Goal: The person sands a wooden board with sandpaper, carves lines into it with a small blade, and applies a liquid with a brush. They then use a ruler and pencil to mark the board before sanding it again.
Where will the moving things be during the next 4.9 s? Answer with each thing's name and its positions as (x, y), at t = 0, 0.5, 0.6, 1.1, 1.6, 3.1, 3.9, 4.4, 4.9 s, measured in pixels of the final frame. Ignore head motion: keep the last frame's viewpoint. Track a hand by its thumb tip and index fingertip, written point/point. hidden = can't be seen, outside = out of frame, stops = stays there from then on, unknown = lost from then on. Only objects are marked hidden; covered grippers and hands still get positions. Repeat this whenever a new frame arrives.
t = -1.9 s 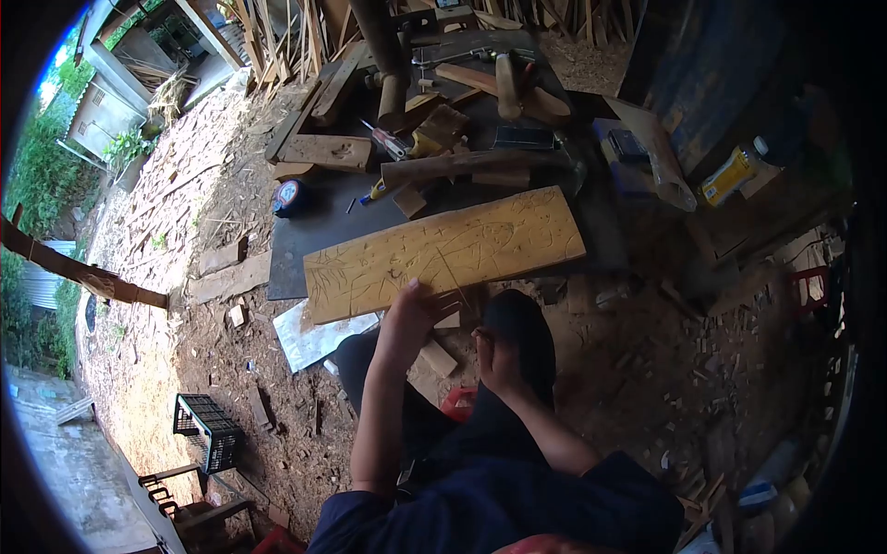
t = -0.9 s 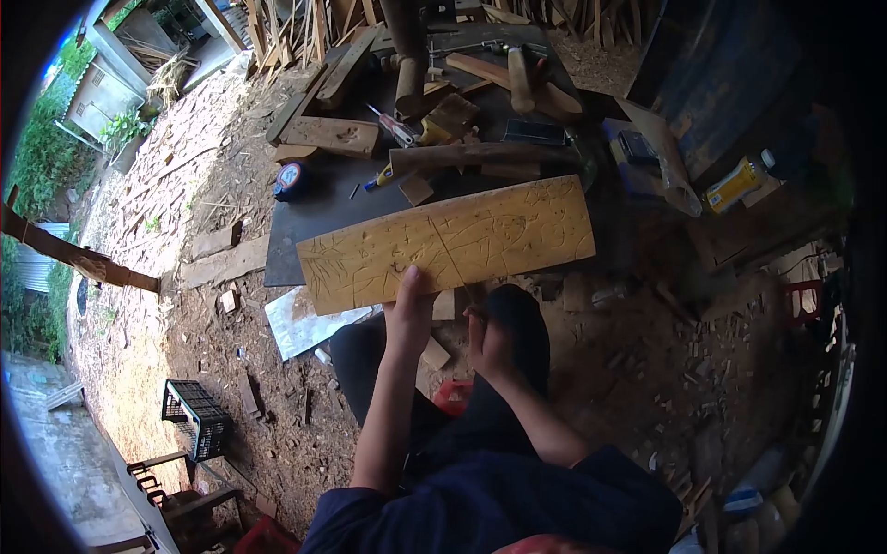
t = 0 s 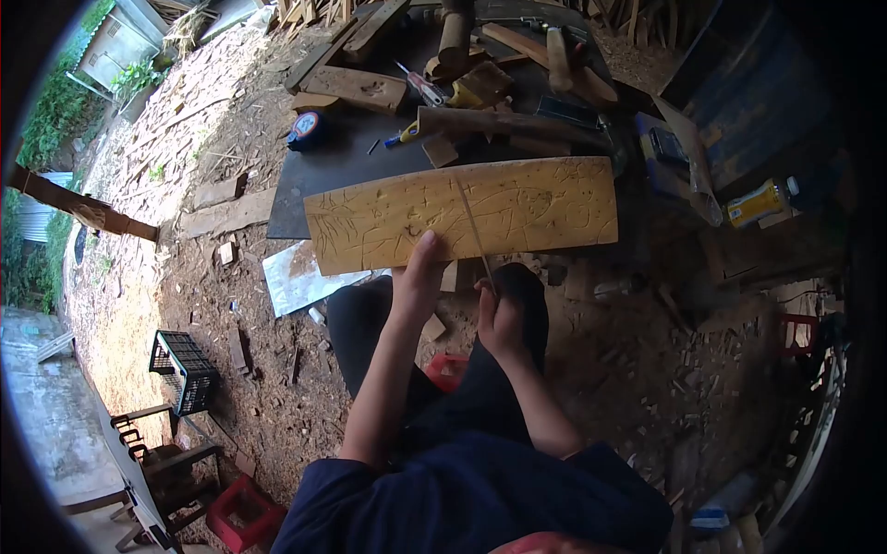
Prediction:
long metal file: (482, 253) (488, 275) (488, 275) (486, 263) (485, 265) (485, 266) (488, 271) (485, 253) (493, 272)

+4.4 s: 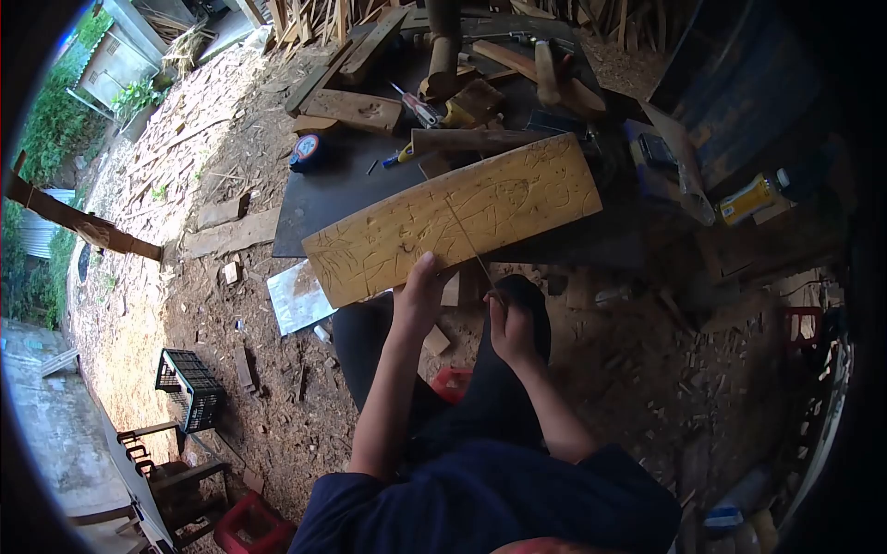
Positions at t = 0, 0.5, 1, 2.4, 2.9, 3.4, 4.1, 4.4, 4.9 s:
long metal file: (482, 266) (491, 284) (495, 294) (490, 290) (483, 263) (524, 295) (599, 219) (588, 162) (602, 173)
left hand: (427, 257)/(430, 233) (426, 256)/(432, 232) (424, 255)/(432, 235) (423, 253)/(432, 233) (426, 256)/(436, 236) (422, 254)/(434, 233) (419, 290)/(443, 274) (392, 295)/(422, 268) (304, 244)/(373, 192)
right hand: (496, 303)/(491, 299) (494, 297)/(490, 292) (496, 305)/(494, 301) (497, 304)/(493, 300) (498, 301)/(493, 297) (516, 329)/(508, 329) (597, 244)/(599, 234) (571, 163)/(585, 146) (442, 184)/(464, 118)

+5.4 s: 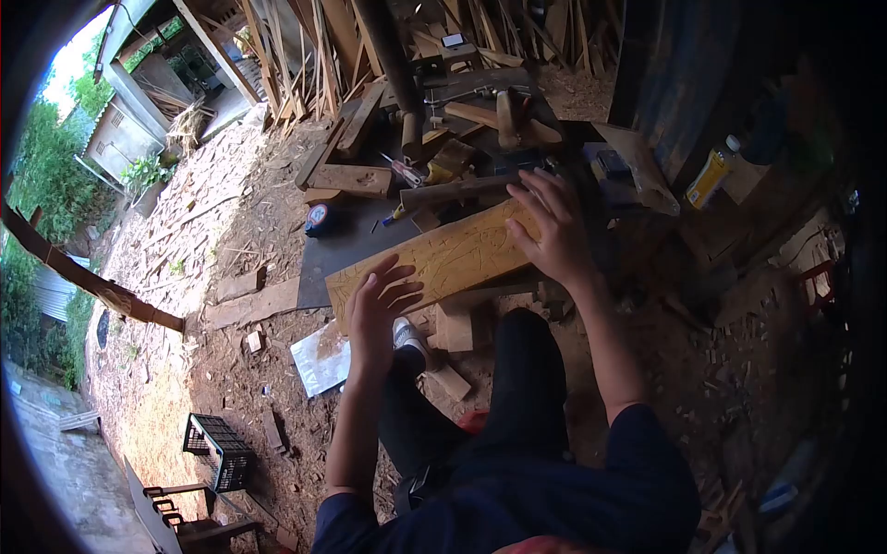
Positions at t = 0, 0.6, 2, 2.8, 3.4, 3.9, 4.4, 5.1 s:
yellow-handled paintbrush: (435, 175) (435, 175) (415, 175) (472, 264) (388, 324) (406, 331) (424, 322) (422, 267)
left hand: (373, 278)/(395, 257) (331, 235)/(316, 221) (385, 190)/(382, 183) (457, 337)/(456, 317) (382, 331)/(337, 301) (380, 327)/(337, 301) (377, 326)/(337, 301) (365, 327)/(315, 307)
right hand: (517, 219)/(514, 187) (560, 201)/(574, 174) (568, 198)/(579, 177) (465, 284)/(437, 265) (380, 344)/(372, 342) (397, 345)/(372, 341) (422, 328)/(398, 324) (398, 291)/(382, 287)

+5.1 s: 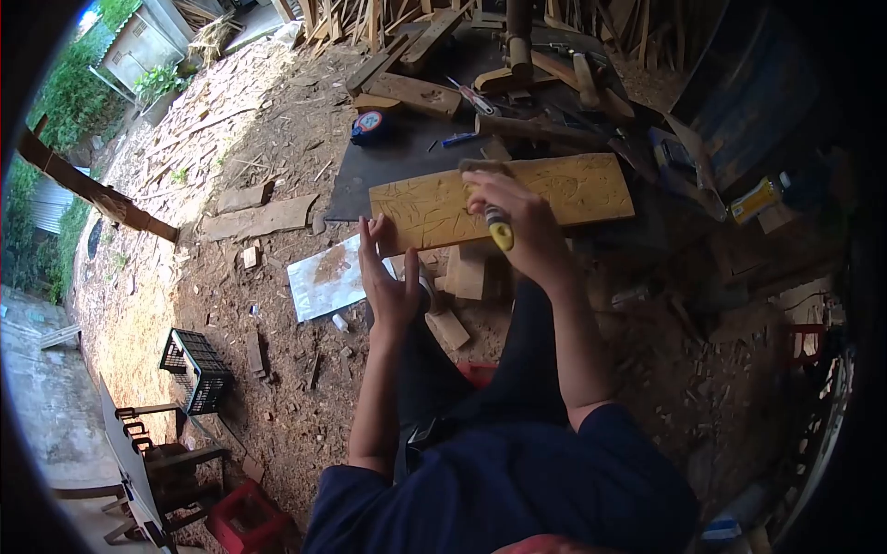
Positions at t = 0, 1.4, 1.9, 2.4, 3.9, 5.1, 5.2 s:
yellow-handled paintbrush: (491, 198) (531, 234) (574, 213) (463, 252) (554, 223) (593, 183) (547, 209)
left hand: (412, 251)/(360, 218) (418, 249)/(363, 214) (422, 250)/(368, 216) (421, 251)/(370, 213) (418, 250)/(375, 215) (420, 252)/(382, 219) (419, 249)/(383, 216)
right hand: (473, 216)/(456, 208) (537, 235)/(526, 228) (563, 219)/(557, 212) (468, 256)/(461, 251) (543, 231)/(542, 230) (590, 193)/(582, 186) (551, 209)/(542, 203)

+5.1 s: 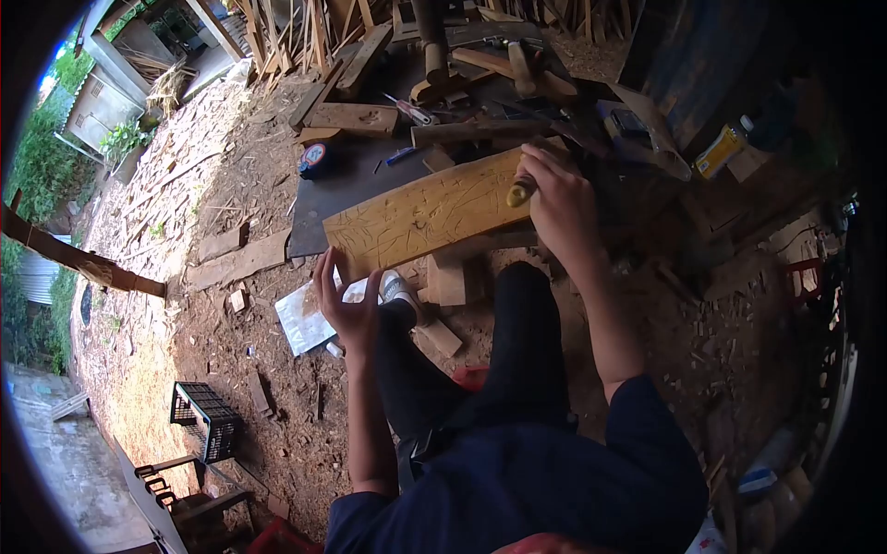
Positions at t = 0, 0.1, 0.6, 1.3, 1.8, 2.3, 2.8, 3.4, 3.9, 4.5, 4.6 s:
carved wooden board: (453, 206) (455, 207) (449, 207) (451, 205) (451, 208) (454, 208) (460, 214) (459, 208) (457, 197) stops
yellow-handled paintbrush: (534, 172) (490, 208) (392, 249) (383, 254) (502, 254) (497, 198) (568, 212) (517, 199) (448, 268) (422, 301) (444, 246)
left hand: (377, 274)/(334, 249) (377, 271)/(335, 246) (375, 274)/(308, 251) (375, 272)/(291, 257) (377, 272)/(312, 248) (367, 268)/(341, 243) (365, 286)/(363, 276) (375, 281)/(357, 274) (351, 244)/(363, 251) (358, 276)/(377, 291) (354, 276)/(378, 292)
right hand: (532, 182)/(523, 177) (494, 208)/(484, 203) (391, 267)/(390, 259) (380, 266)/(378, 264) (509, 246)/(504, 245) (495, 200)/(492, 198) (560, 227)/(557, 220) (514, 222)/(505, 209) (455, 273)/(445, 276) (426, 310)/(430, 308) (441, 257)/(443, 258)

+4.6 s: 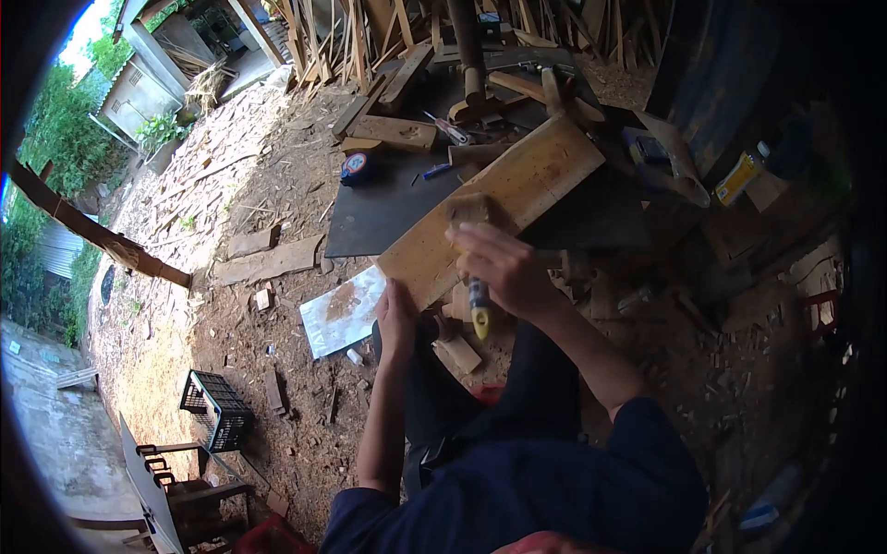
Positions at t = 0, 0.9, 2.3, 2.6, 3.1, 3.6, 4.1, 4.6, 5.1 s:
yellow-handled paintbrush: (473, 255) (561, 180) (467, 304) (463, 318) (566, 220) (548, 169) (433, 289) (507, 251) (594, 210)
left hand: (386, 279)/(407, 296) (388, 282)/(405, 283) (387, 277)/(409, 294) (387, 279)/(409, 294) (388, 278)/(411, 293) (388, 279)/(410, 293) (386, 278)/(409, 289) (386, 276)/(407, 293) (405, 275)/(416, 274)
right hand: (469, 264)/(471, 266) (539, 196)/(537, 196) (470, 302)/(474, 302) (464, 322)/(466, 319) (552, 231)/(550, 228) (531, 187)/(528, 188) (433, 294)/(430, 293) (503, 257)/(503, 261) (587, 215)/(585, 211)

